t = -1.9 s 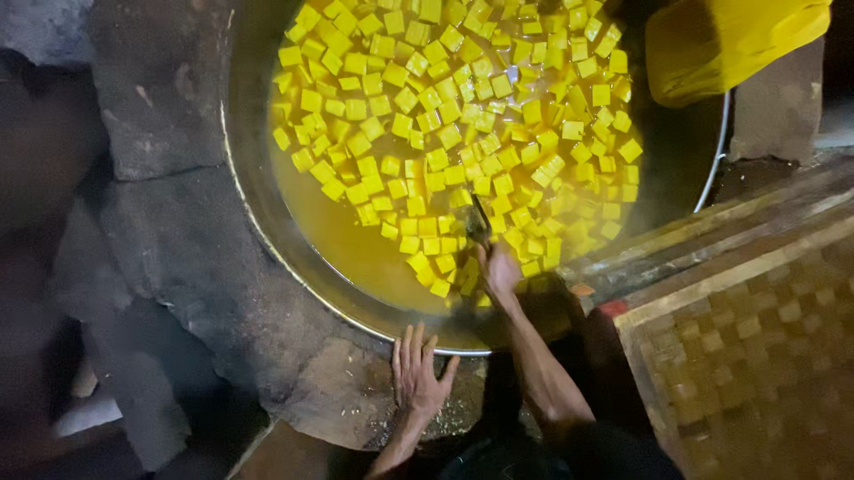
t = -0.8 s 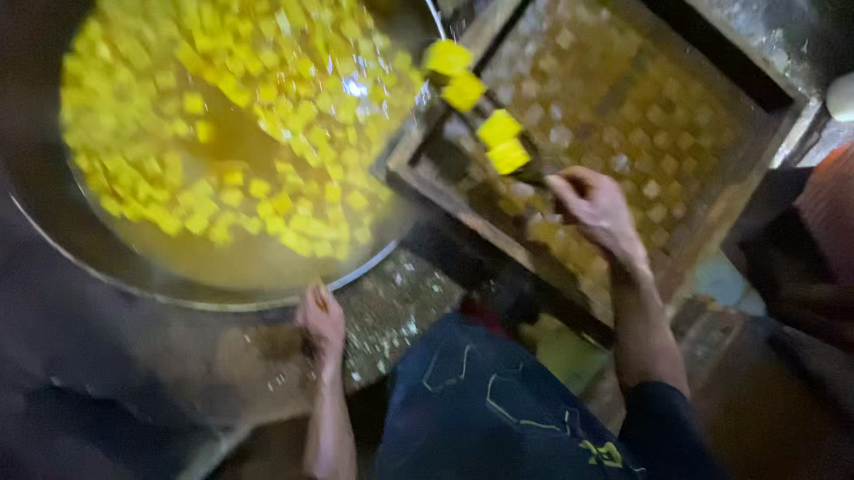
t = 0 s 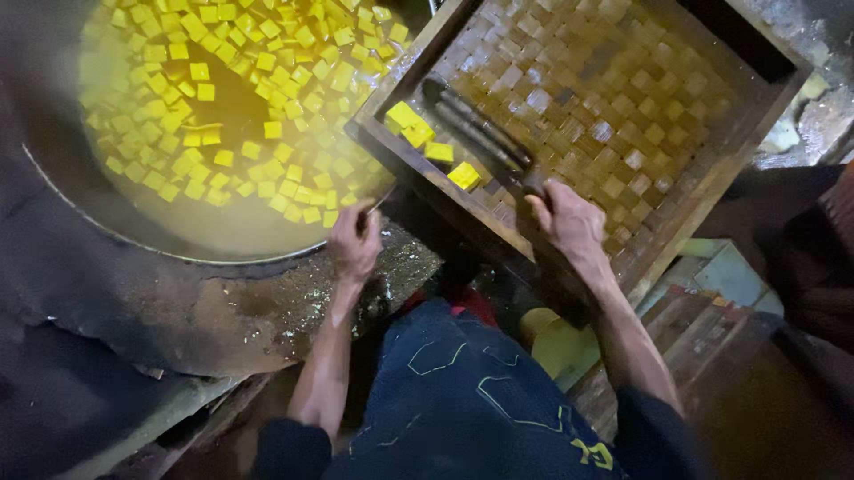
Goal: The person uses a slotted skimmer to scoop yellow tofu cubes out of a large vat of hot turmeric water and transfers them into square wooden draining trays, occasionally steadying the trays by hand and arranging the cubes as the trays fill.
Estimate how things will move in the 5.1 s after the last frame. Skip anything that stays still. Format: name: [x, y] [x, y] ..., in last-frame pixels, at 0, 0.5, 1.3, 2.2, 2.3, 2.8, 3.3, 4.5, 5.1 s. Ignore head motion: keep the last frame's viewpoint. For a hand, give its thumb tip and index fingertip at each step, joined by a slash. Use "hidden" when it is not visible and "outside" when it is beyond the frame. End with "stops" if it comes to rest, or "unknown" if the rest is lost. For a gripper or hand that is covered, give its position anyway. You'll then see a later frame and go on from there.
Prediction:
black slotted skimmer: [496, 147] [551, 194] [541, 221] [297, 147] [275, 137] [177, 101] [245, 45] [587, 268] [560, 166]
yellow tofu cube: [464, 175] [464, 175] [448, 166] [439, 164] stops
left hand: [375, 213]/[371, 203] [457, 138]/[462, 118] [317, 186]/[316, 169] [318, 251]/[286, 238] [319, 253]/[289, 243] [319, 258]/[288, 248] [301, 259]/[273, 247] [439, 190]/[443, 176] [373, 180]/[363, 161]
right hand: [530, 203]/[544, 194] [575, 247]/[591, 242] [588, 278]/[603, 272] [307, 158]/[327, 155] [279, 149]/[297, 144] [195, 122]/[213, 124] [331, 100]/[334, 102] [620, 314]/[631, 305] [570, 255]/[575, 242]

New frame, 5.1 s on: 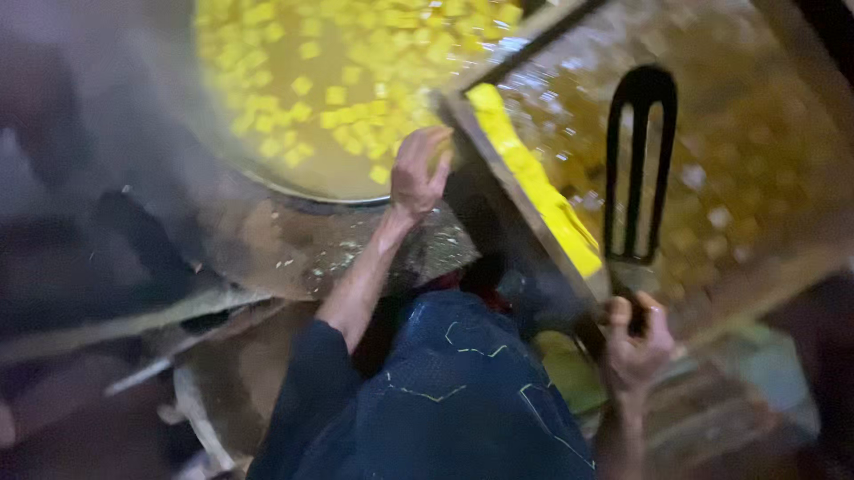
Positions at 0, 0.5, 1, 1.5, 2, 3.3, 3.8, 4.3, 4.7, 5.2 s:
black slotted skimmer: [636, 207] [369, 110] [375, 81] outside [407, 11] [716, 381] [707, 402] [726, 434] [711, 409] [696, 296]
left hand: [443, 160]/[440, 139] [351, 197]/[329, 176] [379, 221]/[350, 200] [372, 217]/[342, 196] [339, 196]/[316, 182] [565, 293]/[576, 266] [611, 316]/[628, 308] [592, 257]/[609, 235] [627, 301]/[629, 297] [518, 184]/[519, 173]
right hand: [612, 298]/[622, 288] [385, 132]/[395, 153] [378, 91]/[390, 111] [334, 12]/[349, 35] [463, 87]/[456, 97] [706, 458]/[727, 468] [688, 476]/outside outside [691, 478]/outside [674, 363]/[684, 362]

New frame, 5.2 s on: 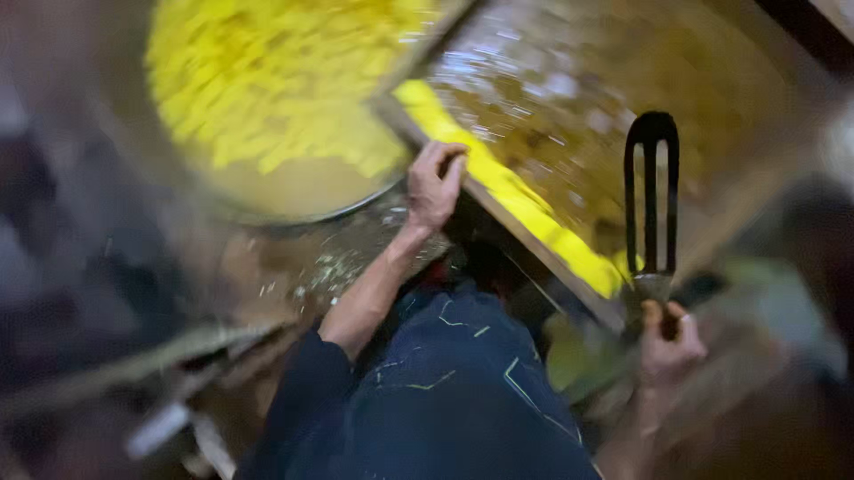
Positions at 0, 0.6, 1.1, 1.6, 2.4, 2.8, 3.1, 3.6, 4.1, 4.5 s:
black slotted skimmer: [651, 233] [336, 141] [271, 97] [292, 84] [217, 2] [501, 125] [514, 149] [503, 146] [593, 157] [474, 141]
left hand: [460, 161]/[460, 151] [334, 216]/[319, 199] [350, 224]/[331, 212] [346, 221]/[328, 210] [335, 224]/[324, 216] [319, 200]/[312, 196] [346, 176]/[343, 167] [379, 189]/[376, 181] [512, 165]/[516, 132] [380, 153]/[371, 140]
right hand: [644, 301]/[655, 299] [358, 157]/[378, 161] [279, 106]/[295, 107] [312, 106]/[330, 118] [269, 32]/[283, 59] [526, 169]/[541, 172] [540, 181]/[556, 183] [529, 198]/[545, 195] [599, 222]/[610, 223] [479, 162]/[479, 160]

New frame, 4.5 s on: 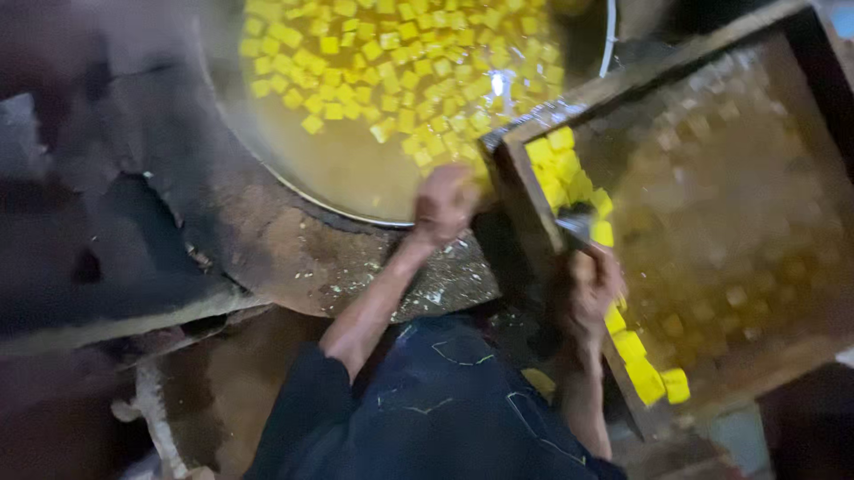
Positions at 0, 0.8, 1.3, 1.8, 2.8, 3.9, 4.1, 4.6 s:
black slotted skimmer: [578, 229] [398, 104] [384, 74] [395, 125] [345, 35] [653, 346] [694, 397] [696, 439]
left hand: [471, 197]/[465, 181] [401, 238]/[384, 222] [397, 235]/[380, 219] [396, 231]/[380, 216] [376, 225]/[365, 211] [551, 257]/[556, 240] [582, 277]/[595, 262] [577, 291]/[622, 281]
right hand: [578, 252]/[574, 247] [391, 111]/[408, 118] [390, 93]/[399, 114] [412, 149]/[421, 162] [393, 91]/[395, 103] [657, 406]/[674, 412] [691, 463]/[713, 477] outside

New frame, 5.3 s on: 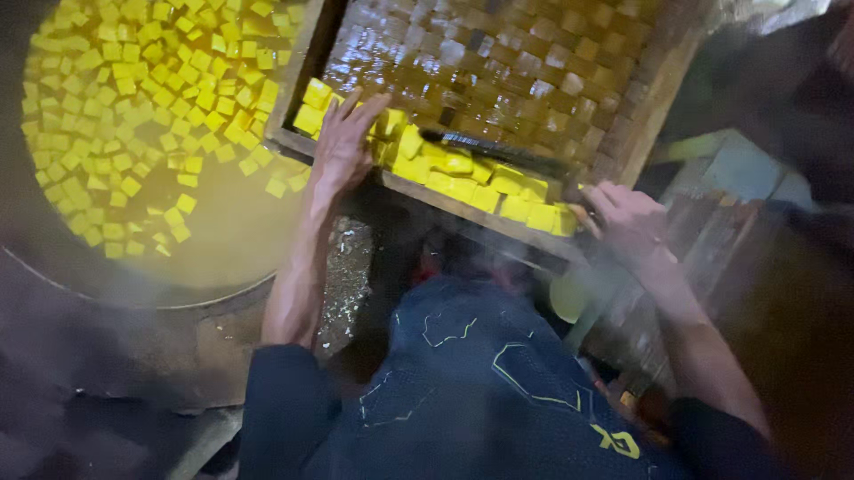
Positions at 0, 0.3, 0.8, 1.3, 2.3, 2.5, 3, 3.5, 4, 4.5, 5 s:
black slotted skimmer: [520, 160] [472, 94] [271, 177] [145, 149] [674, 209] [697, 205] [689, 227] [673, 226] [663, 161] [265, 181] [262, 215]
left hand: [360, 138]/[378, 105] [261, 216]/[251, 209] [302, 256]/[281, 251] [301, 263]/[281, 259] [444, 187]/[443, 167] [520, 190]/[532, 169] [523, 175]/[530, 155] [558, 191]/[562, 172] [495, 185]/[502, 152] [277, 262]/[236, 262] [311, 270]/[267, 270]
right hand: [571, 207]/[587, 195] [507, 163]/[520, 153] [282, 185]/[305, 180] [197, 170]/[212, 178] [679, 279]/[697, 280] [701, 278]/[720, 277] [692, 287]/[705, 289] [678, 288]/[691, 288] [678, 242]/[684, 240] [321, 189]/[334, 193] [264, 218]/[287, 217]

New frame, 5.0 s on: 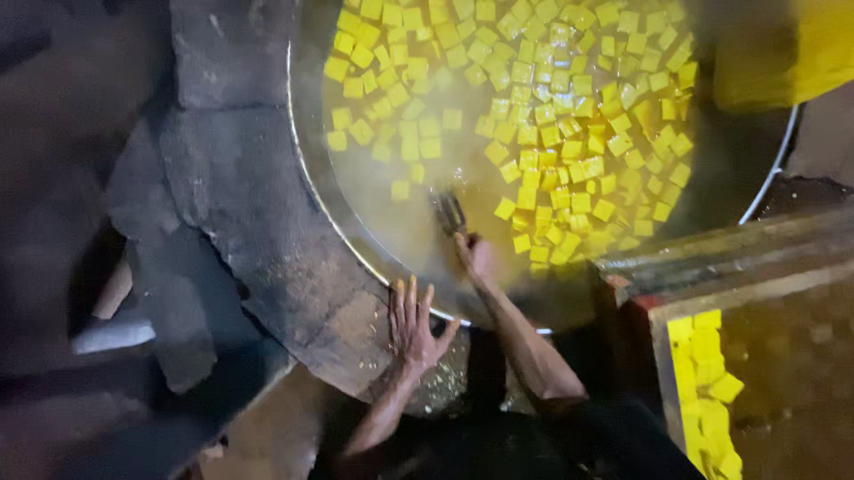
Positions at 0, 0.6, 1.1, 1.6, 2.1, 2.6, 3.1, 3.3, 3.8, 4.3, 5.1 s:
black slotted skimmer: [451, 217] [457, 164] [487, 127] [470, 61] [756, 413] [749, 408] [749, 433] [720, 411] [769, 397] [486, 221] [502, 154]
left hand: [457, 321]/[427, 284] [450, 327]/[423, 289] [448, 326]/[420, 289] [422, 310]/[406, 276] [425, 295]/[411, 273] [579, 344]/[580, 321] [668, 318]/[700, 318] [673, 298]/[713, 287] [452, 258]/[455, 243] [440, 290]/[424, 262] [443, 319]/[427, 290]
right hand: [454, 227]/[464, 237] [462, 188]/[471, 194] [486, 138]/[502, 146] [488, 127]/[485, 136] [758, 462]/[758, 460] [728, 450]/[741, 456] [727, 474]/[741, 479] [710, 459]/[724, 463] [736, 447]/[746, 446] [503, 256]/[502, 265] [492, 174]/[499, 177]

